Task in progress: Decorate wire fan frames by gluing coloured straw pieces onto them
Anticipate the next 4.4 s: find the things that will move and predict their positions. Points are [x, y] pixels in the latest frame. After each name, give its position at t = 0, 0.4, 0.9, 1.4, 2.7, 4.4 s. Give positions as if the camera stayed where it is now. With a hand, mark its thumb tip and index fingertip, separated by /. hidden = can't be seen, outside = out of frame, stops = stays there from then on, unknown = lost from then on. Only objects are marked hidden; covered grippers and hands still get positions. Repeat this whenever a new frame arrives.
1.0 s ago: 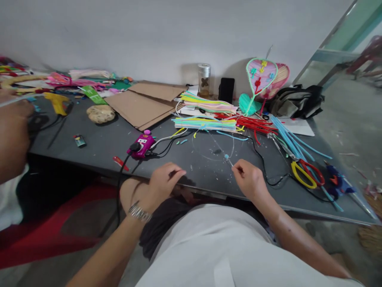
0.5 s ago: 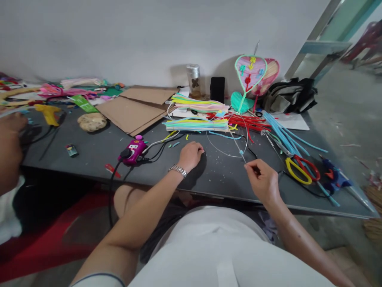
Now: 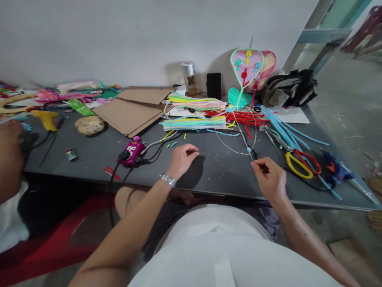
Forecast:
wire fan frame with blue pieces: [241, 131] [239, 133] [260, 123] [270, 125] outside [245, 122]
left hand: [196, 151]/[196, 152] [225, 194]/[223, 169] [252, 190]/[249, 164] [149, 191]/[147, 174] [243, 173]/[241, 168] [214, 180]/[214, 178]
right hand: [253, 163]/[253, 167] [253, 165]/[252, 169] [268, 162]/[268, 166] [277, 163]/[276, 167] outside [348, 176]/[352, 179]

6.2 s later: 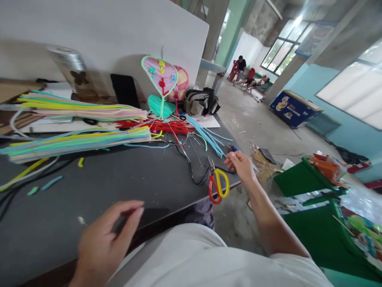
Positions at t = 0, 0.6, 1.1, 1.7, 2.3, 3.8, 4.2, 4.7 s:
scissors with red and yellow handles: [216, 179] [218, 187] [178, 191] [156, 217] [146, 216] [158, 192] [152, 206] [126, 187]
left hand: [148, 208]/[149, 204] [215, 201]/[212, 198] [180, 208]/[183, 212] [164, 242]/[161, 197] [160, 237]/[151, 194] [169, 204]/[153, 179] [163, 213]/[146, 187] [143, 208]/[124, 185]
right hand: [229, 152]/[227, 159] [219, 178]/[217, 177] [184, 200]/[182, 183] [159, 217]/[156, 215] [153, 214]/[144, 211] [161, 192]/[149, 185] [156, 200]/[141, 195] [137, 192]/[122, 188]

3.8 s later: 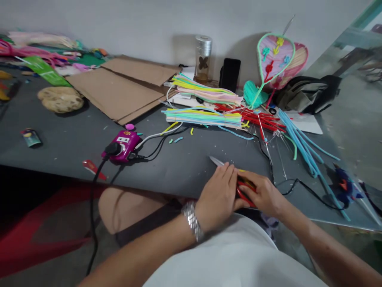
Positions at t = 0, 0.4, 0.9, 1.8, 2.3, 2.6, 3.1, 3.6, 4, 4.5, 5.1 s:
scissors with red and yellow handles: [241, 181] [235, 191] [218, 163] [222, 189] [220, 188] [227, 189] [228, 199] [237, 194] [256, 191] [258, 211] [259, 218]
left hand: [249, 198]/[237, 166] [242, 203]/[232, 171] [226, 188]/[216, 160] [225, 205]/[218, 178] [219, 205]/[218, 185] [223, 207]/[225, 187] [223, 213]/[228, 191] [230, 213]/[234, 189] [249, 209]/[253, 186] [255, 223]/[258, 197] [249, 221]/[259, 202]
right hand: [241, 181]/[232, 169] [237, 187]/[225, 175] [224, 171]/[214, 162] [228, 191]/[216, 181] [229, 198]/[218, 185] [236, 201]/[225, 187] [237, 206]/[226, 192] [244, 204]/[234, 189] [259, 201]/[251, 185] [263, 214]/[253, 197] [264, 220]/[255, 202]

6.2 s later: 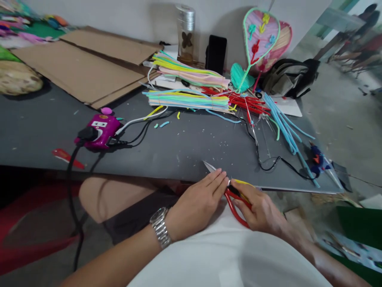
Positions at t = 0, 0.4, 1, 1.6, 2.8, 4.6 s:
scissors with red and yellow handles: [232, 190] [231, 191] [234, 189] [239, 185] [253, 180] [315, 126]
left hand: [223, 196]/[231, 179] [225, 202]/[231, 180] [227, 199]/[232, 178] [228, 192]/[237, 171] [206, 159]/[205, 161] [246, 167]/[245, 169]
right hand: [239, 197]/[230, 182] [240, 198]/[230, 184] [240, 194]/[232, 180] [240, 188]/[233, 173] [250, 185]/[244, 170] [300, 125]/[304, 122]

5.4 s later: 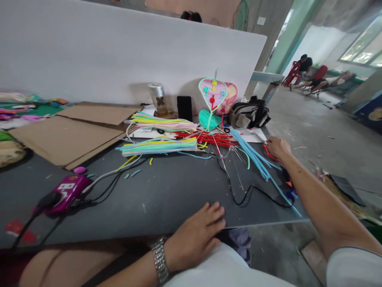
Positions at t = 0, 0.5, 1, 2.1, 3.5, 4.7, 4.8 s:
wire fan frame with blue pieces: [217, 146] [220, 145] [223, 114] [165, 194] stops
red fuzzy straw piece: hidden hidden hidden [229, 144] [171, 171] [165, 169] [164, 169]
left hand: [219, 240]/[225, 225] [161, 222]/[171, 227] [147, 216]/[143, 227] [133, 215]/[135, 210] [164, 174]/[164, 175] [161, 167]/[158, 173] [161, 167]/[157, 173]
right hand: [264, 143]/[264, 145] [215, 142]/[219, 141] [224, 123]/[224, 128] [219, 141]/[222, 140] [180, 173]/[177, 176] [178, 170]/[172, 171] [177, 171]/[170, 171]

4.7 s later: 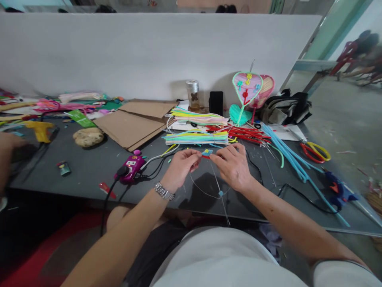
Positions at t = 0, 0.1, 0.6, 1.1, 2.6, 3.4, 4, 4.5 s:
red fuzzy straw piece: [206, 157] [206, 157] [207, 157] [206, 159] [205, 158] [203, 162] [208, 165] [212, 168]
left hand: [204, 154]/[200, 160] [204, 154]/[200, 159] [204, 154]/[201, 157] [204, 157]/[201, 160] [195, 156]/[196, 157] [200, 159]/[198, 162] [203, 160]/[200, 165] [200, 161]/[197, 165]
right hand: [216, 159]/[210, 159] [217, 159]/[209, 159] [219, 156]/[213, 157] [219, 155]/[217, 162] [219, 157]/[215, 159] [211, 170]/[207, 172] [216, 171]/[211, 172] [214, 166]/[213, 155]

